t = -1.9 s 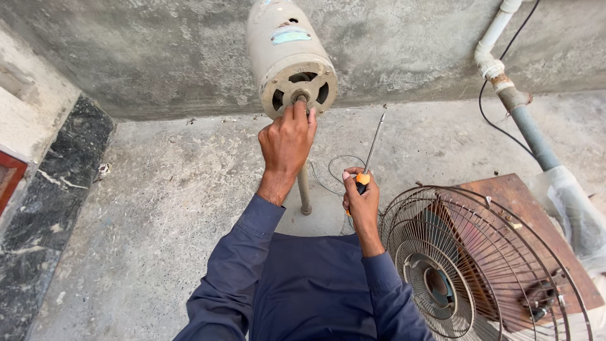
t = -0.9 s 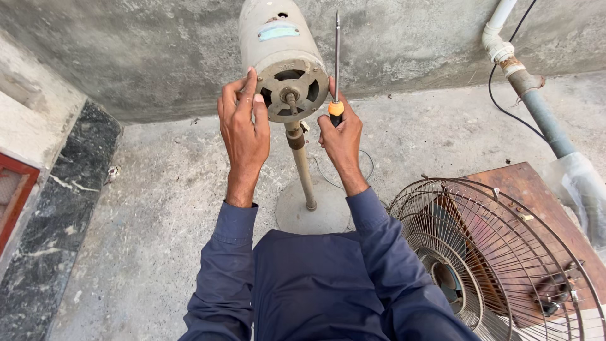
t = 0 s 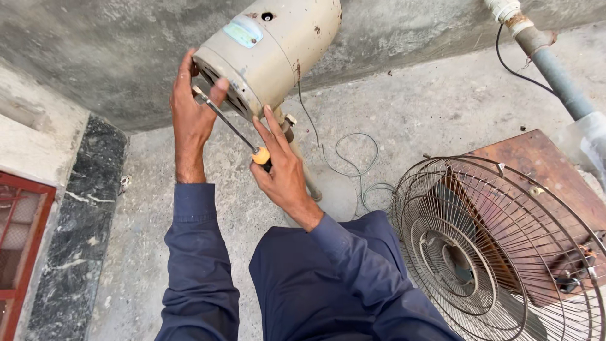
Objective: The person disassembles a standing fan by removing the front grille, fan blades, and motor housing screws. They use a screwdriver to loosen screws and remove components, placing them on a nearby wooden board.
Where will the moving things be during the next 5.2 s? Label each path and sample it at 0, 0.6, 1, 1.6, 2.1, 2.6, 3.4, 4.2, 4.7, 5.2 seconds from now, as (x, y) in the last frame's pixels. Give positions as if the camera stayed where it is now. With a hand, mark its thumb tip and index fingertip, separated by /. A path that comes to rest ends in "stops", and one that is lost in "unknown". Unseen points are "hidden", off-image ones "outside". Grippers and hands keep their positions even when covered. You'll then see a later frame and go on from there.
orange and black screwdriver: (252, 148) (308, 152) (313, 152) (385, 140) outside (573, 237) (565, 251) (562, 238) stops
beige fan motor housing: (268, 49) (273, 58) (271, 62) (268, 65) (268, 65) (268, 65) (268, 65) (268, 65) (259, 43) (257, 41)
left hand: (228, 82)/(192, 50) (271, 105)/(196, 56) (270, 107)/(193, 58) (373, 169)/(382, 151) (500, 208)/(516, 185) (545, 242)/(565, 221) (521, 241)/(539, 224) (422, 181)/(427, 152) (285, 84)/(218, 37) (287, 87)/(222, 42)
right hand: (257, 161)/(256, 118) (318, 164)/(301, 163) (317, 163)/(308, 153) (381, 162)/(387, 139) outside (569, 238)/(579, 245) (556, 246)/(579, 257) (462, 182)/(463, 171) (290, 108)/(291, 111) (285, 134)/(285, 121)

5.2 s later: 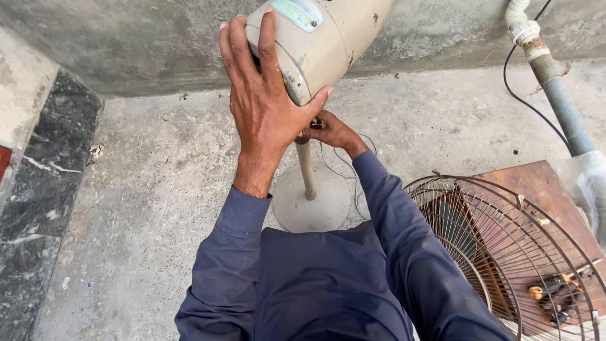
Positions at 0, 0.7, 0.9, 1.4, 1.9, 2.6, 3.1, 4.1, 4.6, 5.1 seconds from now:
beige fan motor housing: (320, 38) (297, 54) (294, 62) (302, 63) (302, 63) (302, 66) (299, 67) (298, 69) (298, 71) (303, 65)
small white clamp knob: (296, 122) (296, 122) (296, 122) (291, 122) (297, 128) (298, 130) (292, 126) (288, 125) (296, 132) (298, 138)
left hand: (329, 92)/(271, 29) (270, 104)/(215, 30) (269, 116)/(216, 39) (273, 118)/(221, 47) (275, 121)/(221, 48) (274, 122)/(224, 49) (269, 122)/(219, 48) (271, 124)/(219, 55) (270, 122)/(219, 52) (266, 138)/(195, 56)
right hand: (300, 134)/(300, 119) (273, 138)/(287, 114) (289, 128)/(289, 111) (286, 116)/(298, 132) (294, 137)/(288, 123) (297, 133)/(292, 123) (293, 133)/(287, 125) (290, 124)/(294, 132) (293, 140)/(287, 124) (332, 117)/(311, 95)

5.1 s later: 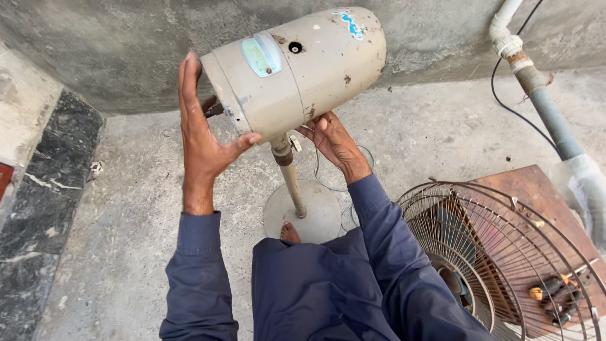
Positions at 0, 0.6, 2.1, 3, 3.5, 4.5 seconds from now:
beige fan motor housing: (294, 73) (290, 74) (268, 63) (272, 71) (272, 64) (272, 63)
small white clamp knob: (295, 144) (295, 144) (286, 134) (285, 130) stops
left hand: (261, 143)/(192, 68) (248, 141)/(197, 84) (280, 123)/(277, 122) (282, 126)/(281, 122) (281, 125)/(270, 116) (281, 126)/(271, 118)
right hand: (324, 121)/(304, 102) (312, 122)/(297, 100) (284, 143)/(284, 127) (288, 125)/(290, 138) (293, 118)/(288, 132) (289, 132)/(286, 126)

